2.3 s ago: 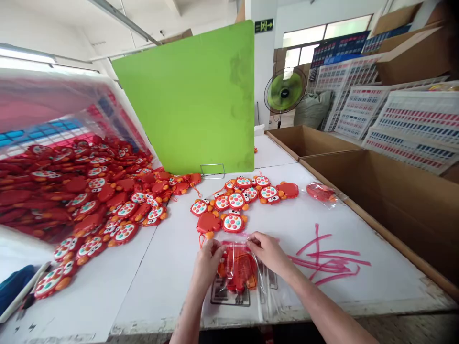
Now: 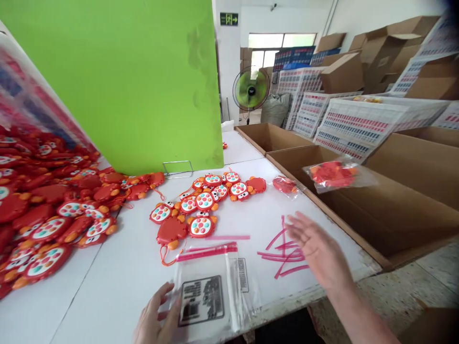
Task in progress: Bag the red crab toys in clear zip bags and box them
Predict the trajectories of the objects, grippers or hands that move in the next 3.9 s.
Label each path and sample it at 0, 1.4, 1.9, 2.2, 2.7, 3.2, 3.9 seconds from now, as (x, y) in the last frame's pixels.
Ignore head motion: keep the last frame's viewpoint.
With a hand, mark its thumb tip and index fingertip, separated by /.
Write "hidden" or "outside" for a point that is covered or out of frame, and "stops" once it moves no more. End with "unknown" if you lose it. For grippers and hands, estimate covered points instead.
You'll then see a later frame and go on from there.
bagged red crab toy: (285, 185) (283, 183) (324, 200) hidden hidden hidden hidden
red crab toy: (256, 185) (256, 185) (256, 185) (252, 192) (239, 215) (230, 231) (231, 237)
clear zip bag: (204, 291) (204, 291) (204, 291) (204, 291) (204, 291) (237, 273) (238, 274)
right hand: (310, 227)/(297, 216) (293, 193)/(281, 179) (272, 182)/(275, 172) unknown

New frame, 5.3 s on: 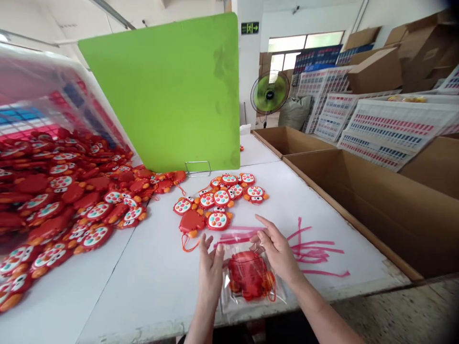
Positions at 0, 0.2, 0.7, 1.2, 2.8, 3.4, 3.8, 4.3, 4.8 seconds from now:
red crab toy: (249, 273) (248, 274) (253, 276) (256, 269) (256, 267) (256, 264) (255, 265) (335, 165) hidden
clear zip bag: (248, 272) (248, 272) (253, 274) (256, 268) (253, 265) (253, 265) (252, 264) (338, 166) hidden
left hand: (219, 244)/(206, 235) (232, 244)/(233, 247) (241, 244)/(246, 244) (242, 238)/(245, 233) (235, 246)/(235, 242) (230, 251)/(231, 255) (223, 241)/(225, 261) (242, 251)/(244, 253) (264, 329)/(246, 267)
right hand: (260, 233)/(256, 218) (261, 232)/(258, 217) (237, 239)/(221, 230) (247, 233)/(234, 227) (255, 238)/(252, 237) (268, 239)/(265, 240) (259, 237)/(264, 247) (288, 215)/(282, 208) (249, 231)/(246, 232)

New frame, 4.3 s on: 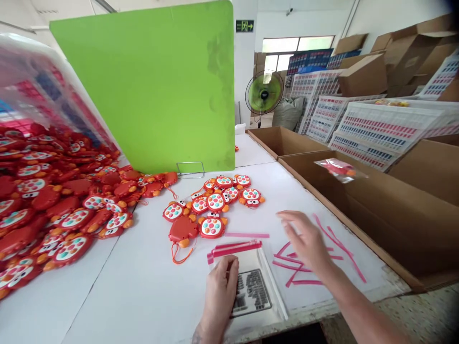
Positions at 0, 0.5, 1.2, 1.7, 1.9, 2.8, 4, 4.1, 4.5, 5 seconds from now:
red crab toy: (251, 196) (251, 196) (251, 196) (251, 196) (251, 196) (246, 209) (248, 219) (248, 219) (246, 220) (256, 203)
clear zip bag: (244, 246) (243, 248) (253, 214) (246, 276) (250, 283) stops
left hand: (237, 261)/(240, 263) outside/(242, 279) (253, 326)/(247, 284) (199, 288)/(201, 274) (234, 278)/(243, 276) (240, 261)/(242, 265) (241, 262)/(245, 263) (242, 262)/(246, 262) (241, 260)/(245, 261) (242, 259)/(238, 239)
right hand: (287, 222)/(280, 214) (244, 236)/(241, 237) (270, 195)/(263, 195) (234, 245)/(234, 249) (231, 257)/(232, 254) (245, 222)/(246, 205) (249, 219)/(236, 217) unknown

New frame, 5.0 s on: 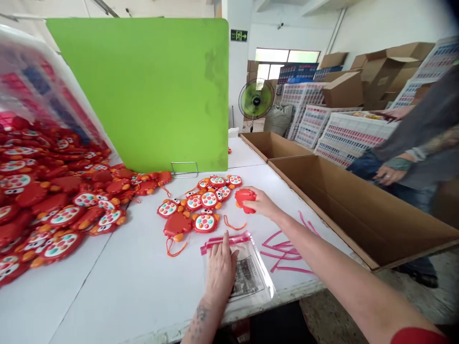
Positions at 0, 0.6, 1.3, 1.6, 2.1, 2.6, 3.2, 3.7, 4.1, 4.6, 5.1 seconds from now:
red crab toy: (246, 200) (234, 230) (239, 249) (239, 251) (242, 269) (247, 267) (245, 273) (246, 269) (245, 273) (246, 273) (243, 266)
left hand: (233, 250)/(230, 233) (233, 252)/(237, 250) (233, 248)/(235, 252) (232, 251)/(233, 255) (216, 242)/(208, 232) (224, 239)/(223, 245) (231, 242)/(231, 247) (230, 240)/(229, 236) (232, 240)/(233, 239) (230, 244)/(234, 244) (223, 244)/(224, 246)
right hand: (244, 204)/(238, 191) (233, 227)/(228, 219) (248, 232)/(242, 225) (246, 233)/(237, 223) (247, 227)/(239, 219) (246, 228)/(239, 219) (225, 240)/(210, 232) (238, 228)/(225, 214) (231, 236)/(216, 224) (235, 227)/(222, 222) (286, 212)/(276, 209)

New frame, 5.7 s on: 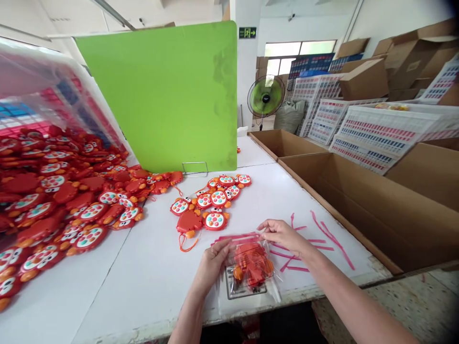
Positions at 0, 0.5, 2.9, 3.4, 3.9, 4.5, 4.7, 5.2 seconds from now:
red crab toy: (214, 221) (214, 221) (211, 225) (216, 226) (221, 213) (254, 208) (262, 213) (261, 228)
clear zip bag: hidden hidden (233, 259) (233, 259) (233, 259) (244, 261) (248, 264) (249, 270)
red crab toy: (219, 198) (219, 198) (219, 198) (219, 198) (219, 198) (226, 212) stops
left hand: (232, 247)/(234, 240) (226, 244)/(221, 257) (246, 256)/(249, 242) unknown
right hand: (261, 237)/(257, 232) (264, 231)/(262, 234) (213, 228)/(208, 218) (221, 234)/(220, 222) (229, 214)/(231, 211) (258, 216)/(250, 210) (258, 216)/(254, 211) (258, 218)/(248, 221)

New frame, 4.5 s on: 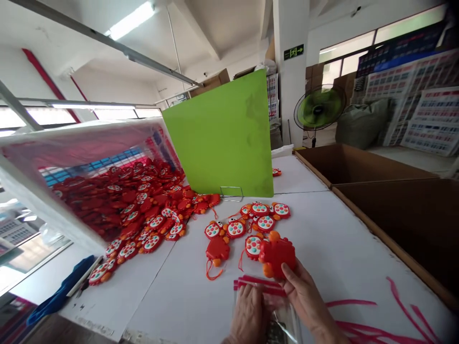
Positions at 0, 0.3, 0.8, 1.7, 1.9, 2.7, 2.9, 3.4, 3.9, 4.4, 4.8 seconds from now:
red crab toy: (278, 256) (289, 265) (285, 285) (273, 287) (270, 285) (262, 319) (260, 305) (262, 299) (266, 302) stops
clear zip bag: (271, 313) (275, 320) (276, 328) (274, 333) (273, 337) (268, 323) (267, 312) (268, 313) (273, 313) stops
left hand: (268, 303)/(266, 289) (262, 295)/(254, 273) (264, 294)/(267, 292) (266, 302)/(269, 302) (269, 304)/(272, 307) (261, 295)/(263, 299) (256, 280)/(254, 272) (258, 277)/(261, 280) (260, 280)/(268, 278) (261, 279)/(268, 277) (257, 276)/(261, 281)
right hand: (285, 266)/(279, 253) (286, 266)/(284, 255) (285, 267)/(276, 266) (277, 271)/(275, 261) (276, 271)/(271, 262) (280, 283)/(272, 268) (281, 274)/(276, 262) (265, 270)/(256, 257) (289, 260)/(284, 251) (264, 263)/(269, 269) (360, 270)/(364, 275)

